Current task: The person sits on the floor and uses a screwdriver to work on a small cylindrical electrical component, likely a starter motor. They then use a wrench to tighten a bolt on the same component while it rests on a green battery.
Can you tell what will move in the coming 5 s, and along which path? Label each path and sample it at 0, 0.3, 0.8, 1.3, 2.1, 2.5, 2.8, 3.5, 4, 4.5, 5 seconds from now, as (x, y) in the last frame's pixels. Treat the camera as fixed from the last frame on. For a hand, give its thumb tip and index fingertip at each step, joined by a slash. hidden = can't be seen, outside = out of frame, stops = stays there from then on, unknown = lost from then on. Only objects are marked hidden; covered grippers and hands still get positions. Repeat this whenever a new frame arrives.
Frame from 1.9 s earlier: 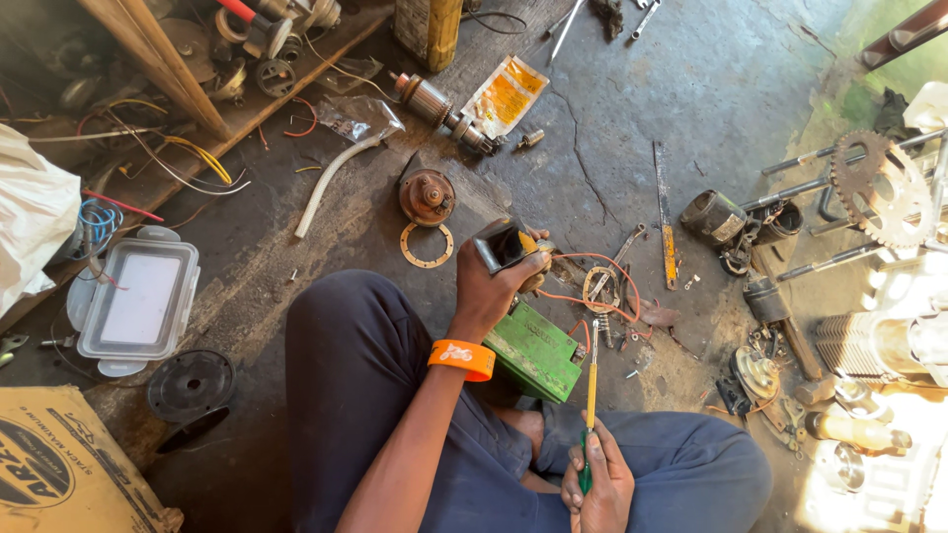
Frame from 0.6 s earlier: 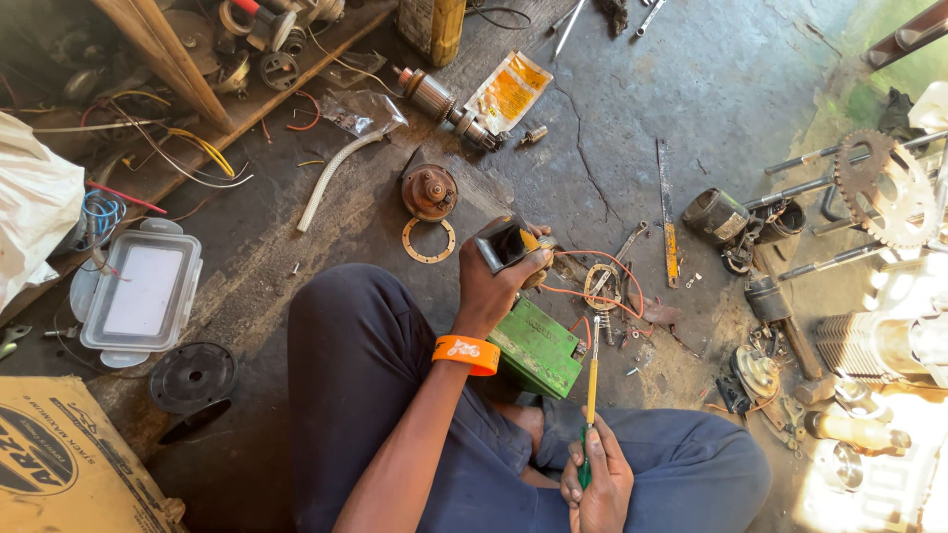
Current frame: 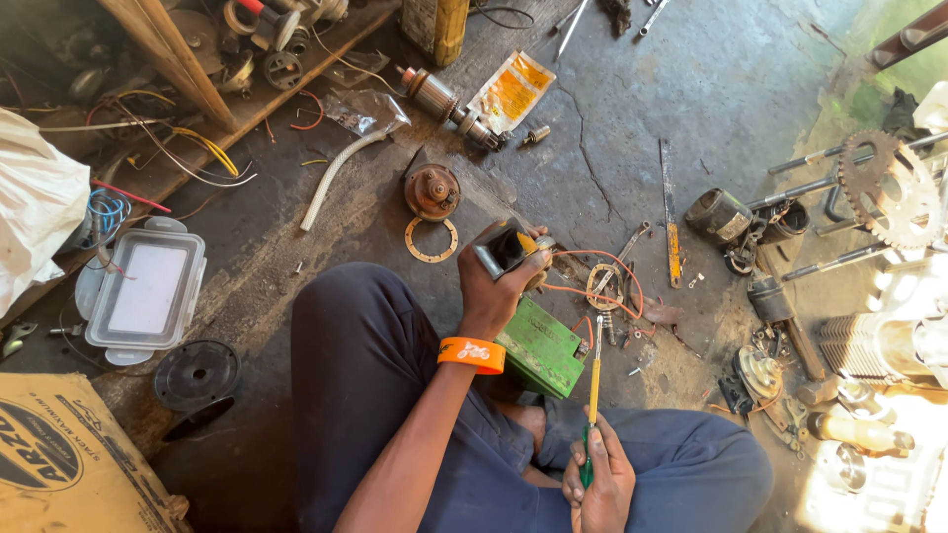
black and brass electric horn with orange wires: (512, 250) (514, 251) (515, 252) (517, 252) (530, 270) (535, 277) (536, 277) (541, 274) (551, 271) (540, 255) (521, 244)
yellow screwdriver with green handle: (592, 406) (595, 405) (595, 404) (595, 406) (638, 389) (644, 370) (644, 371) (647, 363) (652, 373) (626, 378) (650, 438)
left hand: (545, 252)/(534, 240) (547, 253)/(538, 241) (549, 255)/(545, 239) (551, 254)/(543, 241) (544, 249)/(543, 249) (555, 258)/(552, 261) (556, 258)/(551, 262) (562, 266)/(552, 268) (569, 270)/(554, 267) (566, 249)/(557, 251) (554, 237)/(549, 236)
right hand: (596, 433)/(586, 410) (597, 434)/(587, 410) (598, 433)/(588, 409) (597, 433)/(587, 409) (647, 432)/(659, 394) (659, 414)/(666, 376) (664, 420)/(667, 377) (672, 412)/(666, 366) (668, 415)/(672, 381) (652, 414)/(638, 389) (662, 473)/(654, 446)

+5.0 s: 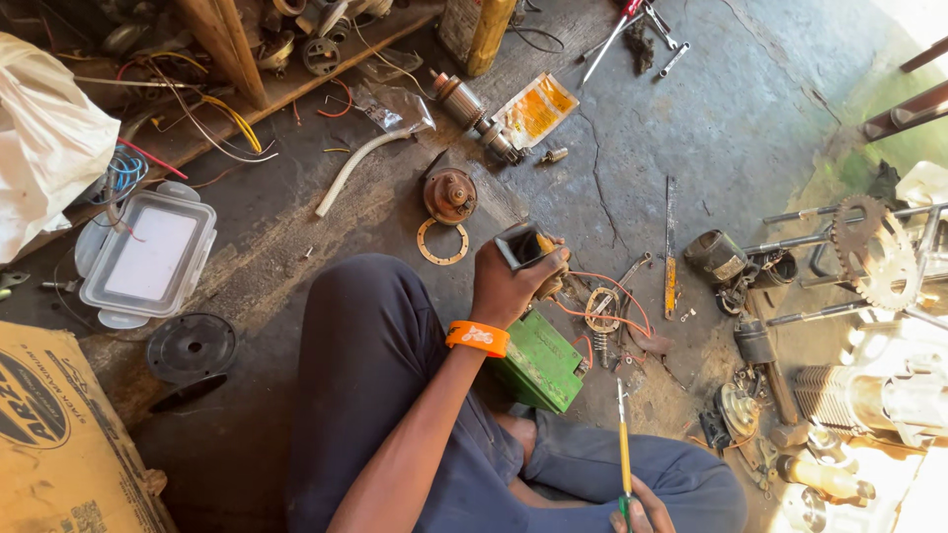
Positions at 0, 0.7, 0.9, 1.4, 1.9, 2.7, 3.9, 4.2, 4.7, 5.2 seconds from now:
left hand: (564, 252)/(558, 251) (568, 263)/(556, 259) (570, 262)/(556, 260) (573, 265)/(558, 258) (569, 263)/(557, 260) (570, 259)/(557, 259) (540, 229)/(535, 225) (548, 241)/(544, 236) (555, 246)/(551, 242) (554, 245)/(547, 243)

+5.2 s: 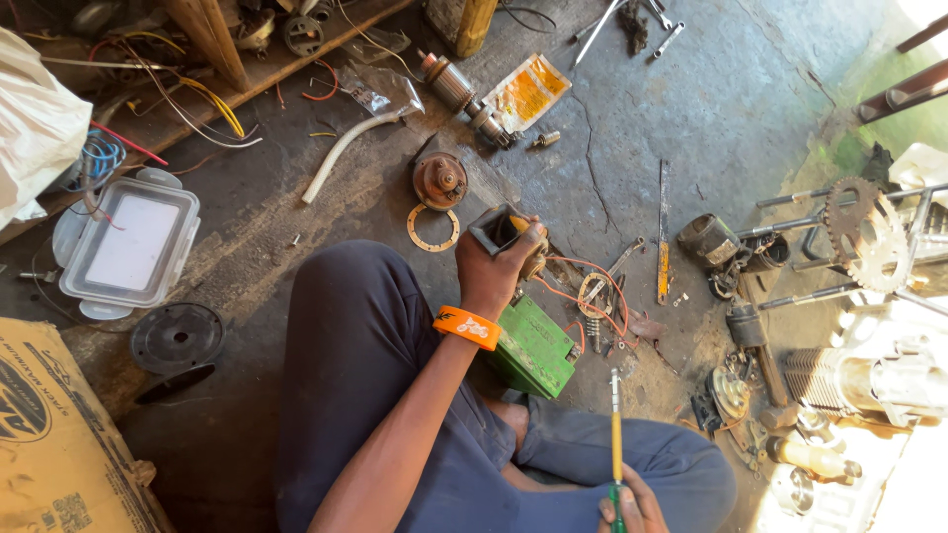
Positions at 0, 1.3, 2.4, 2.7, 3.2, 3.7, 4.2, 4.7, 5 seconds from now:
black and brass electric horn with orange wires: (510, 237) (501, 239) (494, 226) (502, 227) (504, 232) (523, 255) (528, 261) stops
yellow screwdriver with green handle: (616, 455) (571, 349) (535, 328) (562, 336) (580, 345) (591, 311) (553, 273) (557, 279) (564, 276)
left hand: (539, 226)/(532, 224) (512, 212)/(505, 214) (514, 207)/(509, 205) (523, 208)/(520, 210) (521, 209)/(514, 213) (518, 215)/(523, 218) (528, 222)/(533, 230) (532, 225)/(536, 233) (534, 227)/(540, 235)
right hand: (624, 490)/(618, 463) (581, 383)/(583, 354) (540, 363)/(540, 330) (568, 367)/(569, 338) (597, 380)/(588, 357) (587, 360)/(595, 341) (542, 305)/(564, 291) (545, 316)/(571, 297) (549, 309)/(575, 289)

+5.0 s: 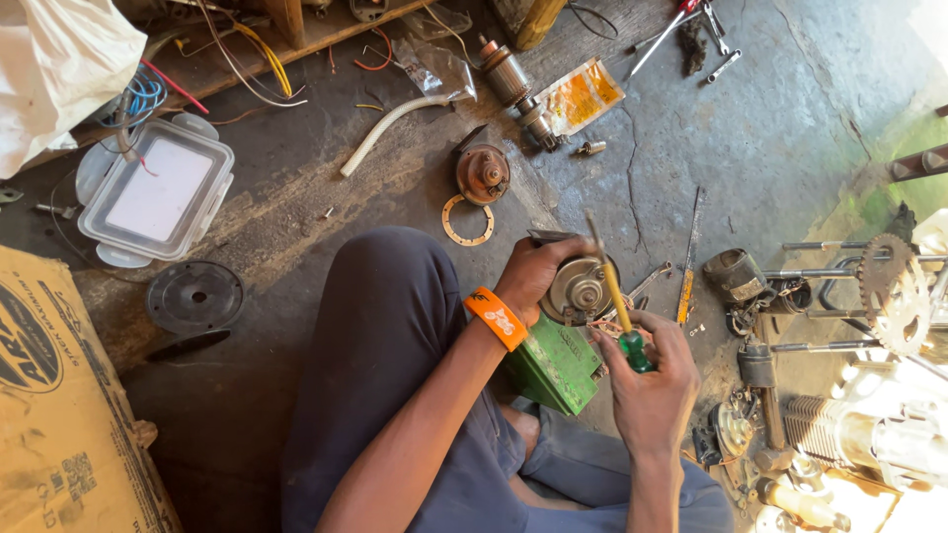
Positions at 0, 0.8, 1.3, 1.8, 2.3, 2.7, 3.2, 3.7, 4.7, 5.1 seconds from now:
black and brass electric horn with orange wires: (576, 284) (581, 291) (580, 292) (558, 252) (564, 256) (562, 253) (569, 254) (580, 258) stops
yellow screwdriver with green handle: (618, 301) (597, 313) (588, 311) (653, 352) (618, 418) (638, 391) (639, 407) (643, 415) (655, 400) (653, 407)
left hand: (590, 243)/(593, 251) (599, 251)/(598, 258) (597, 252)/(597, 259) (572, 225)/(569, 229) (591, 242)/(581, 251) (591, 242)/(584, 243) (602, 252)/(596, 249) (617, 268)/(605, 260) stops
right hand: (596, 334)/(627, 316) (588, 346)/(604, 328) (590, 345)/(603, 330) (625, 383)/(633, 371) (608, 469)/(618, 439) (643, 440)/(658, 408) (643, 455)/(657, 427) (649, 464)/(660, 437) (662, 447)/(677, 420) (658, 453)/(673, 426)

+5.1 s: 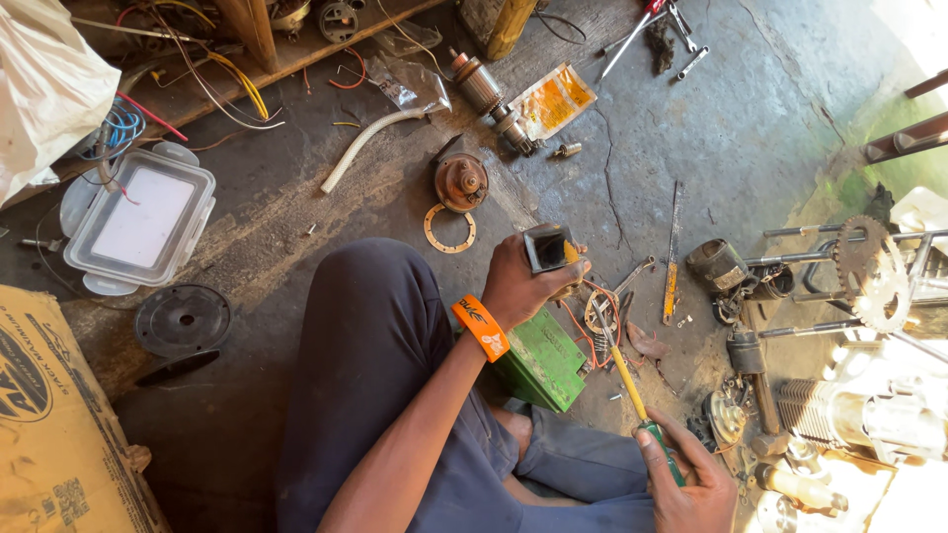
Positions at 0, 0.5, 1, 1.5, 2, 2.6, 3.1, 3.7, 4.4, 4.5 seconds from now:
yellow screwdriver with green handle: (634, 395) (634, 397) (638, 396) (643, 380) (653, 372) (642, 385) (619, 418) (607, 449) (609, 445) (619, 452)
left hand: (587, 265)/(575, 259) (587, 265)/(577, 258) (577, 254)/(576, 248) (579, 254)/(569, 258) (587, 262)/(574, 268) (587, 269)/(575, 270) (582, 239)/(576, 235) (596, 260)/(587, 254) stops
right hand: (641, 440)/(654, 413) (640, 439)/(652, 411) (646, 440)/(662, 411) (653, 424)/(666, 395) (670, 421)/(673, 388) (654, 432)/(661, 395) (629, 456)/(625, 424) (615, 496)/(615, 460) (618, 500)/(619, 466) (627, 502)/(630, 469)

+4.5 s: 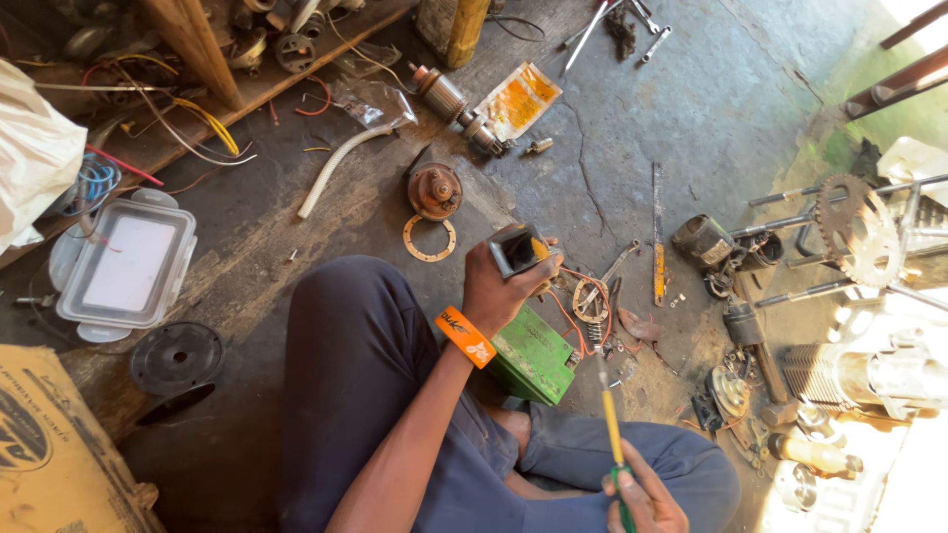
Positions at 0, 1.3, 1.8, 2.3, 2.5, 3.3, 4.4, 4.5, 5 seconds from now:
yellow screwdriver with green handle: (613, 437) (665, 464) (666, 461) (667, 461) (667, 460) (669, 458) stops
right hand: (624, 484)/(626, 452) (653, 492)/(675, 473) (654, 497)/(675, 478) (657, 495)/(676, 476) (657, 496)/(675, 477) (659, 494)/(680, 476) (660, 469)/(677, 444) (661, 472)/(676, 447) (661, 474)/(680, 452)

